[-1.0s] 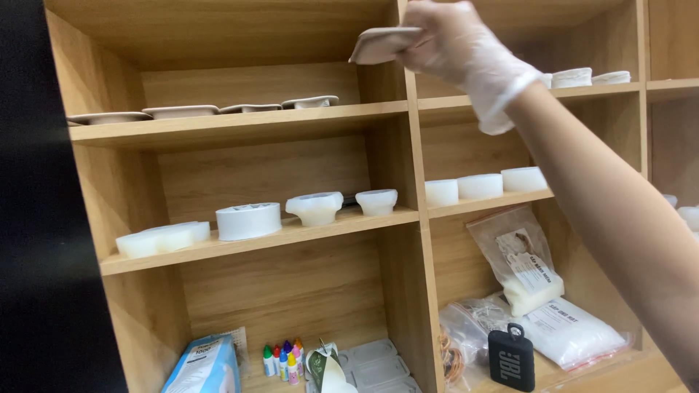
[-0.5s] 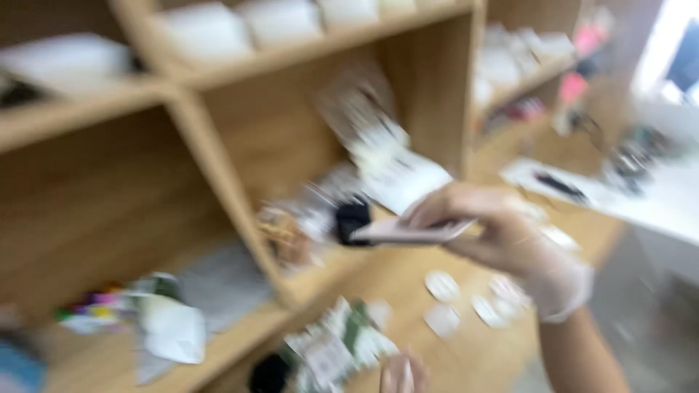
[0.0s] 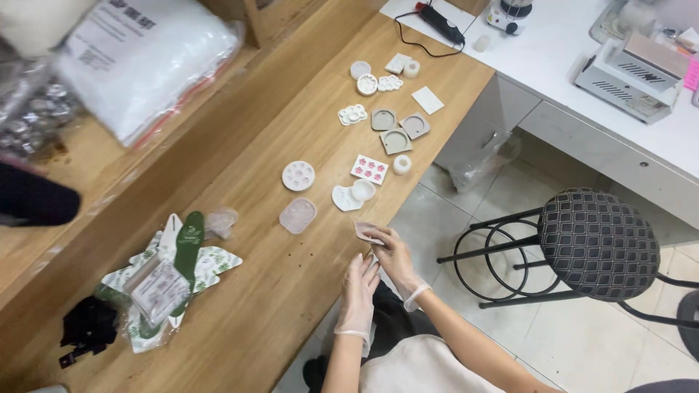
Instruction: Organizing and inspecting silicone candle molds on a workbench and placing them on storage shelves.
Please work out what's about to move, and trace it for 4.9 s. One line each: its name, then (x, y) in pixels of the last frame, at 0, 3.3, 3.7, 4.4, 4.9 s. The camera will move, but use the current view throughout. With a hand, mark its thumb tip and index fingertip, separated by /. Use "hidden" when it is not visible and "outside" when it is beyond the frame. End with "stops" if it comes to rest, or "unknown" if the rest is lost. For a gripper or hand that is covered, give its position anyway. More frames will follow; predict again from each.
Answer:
mauve rectangular silicone mold: (369, 233) hidden hidden hidden (341, 222)

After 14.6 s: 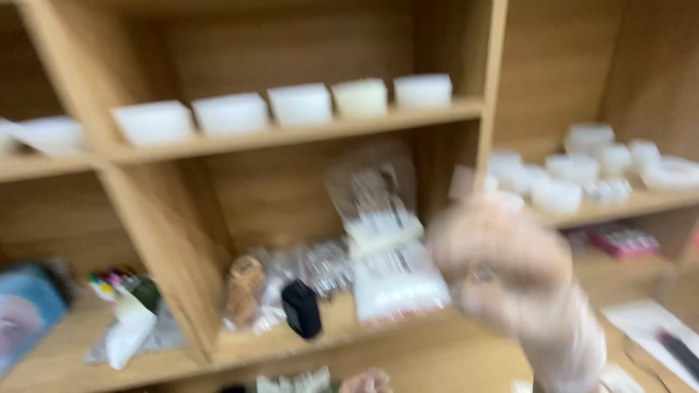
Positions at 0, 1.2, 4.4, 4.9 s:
left hand: (380, 383)/(386, 382) outside unknown
right hand: (440, 281)/(428, 263) outside (413, 356)/(399, 350) outside

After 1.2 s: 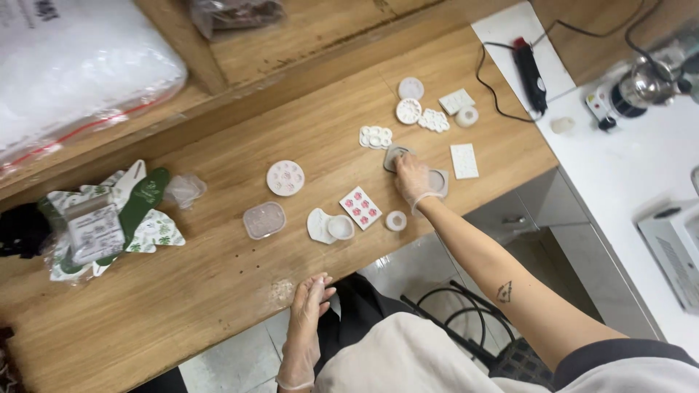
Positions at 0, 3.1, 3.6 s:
right hand: (402, 172)/(397, 161) outside (368, 268)/(356, 255)

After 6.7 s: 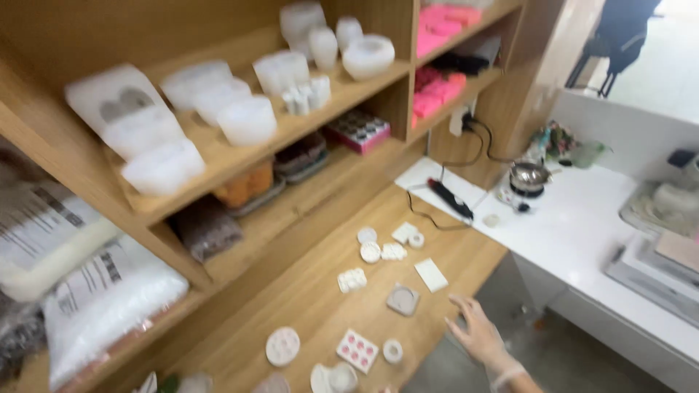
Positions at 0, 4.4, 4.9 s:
right hand: (449, 324)/(451, 299) (574, 102)/(575, 110) (514, 122)/(497, 116)

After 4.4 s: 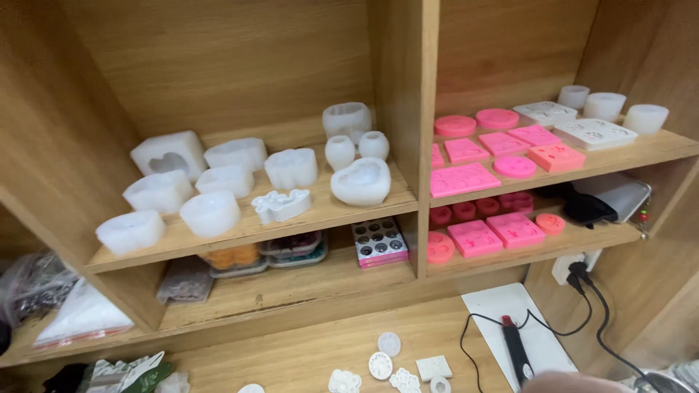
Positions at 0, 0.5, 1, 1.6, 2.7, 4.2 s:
right hand: (627, 360)/(626, 375) (497, 331)/(474, 310) (451, 386)/(436, 375) outside outside outside

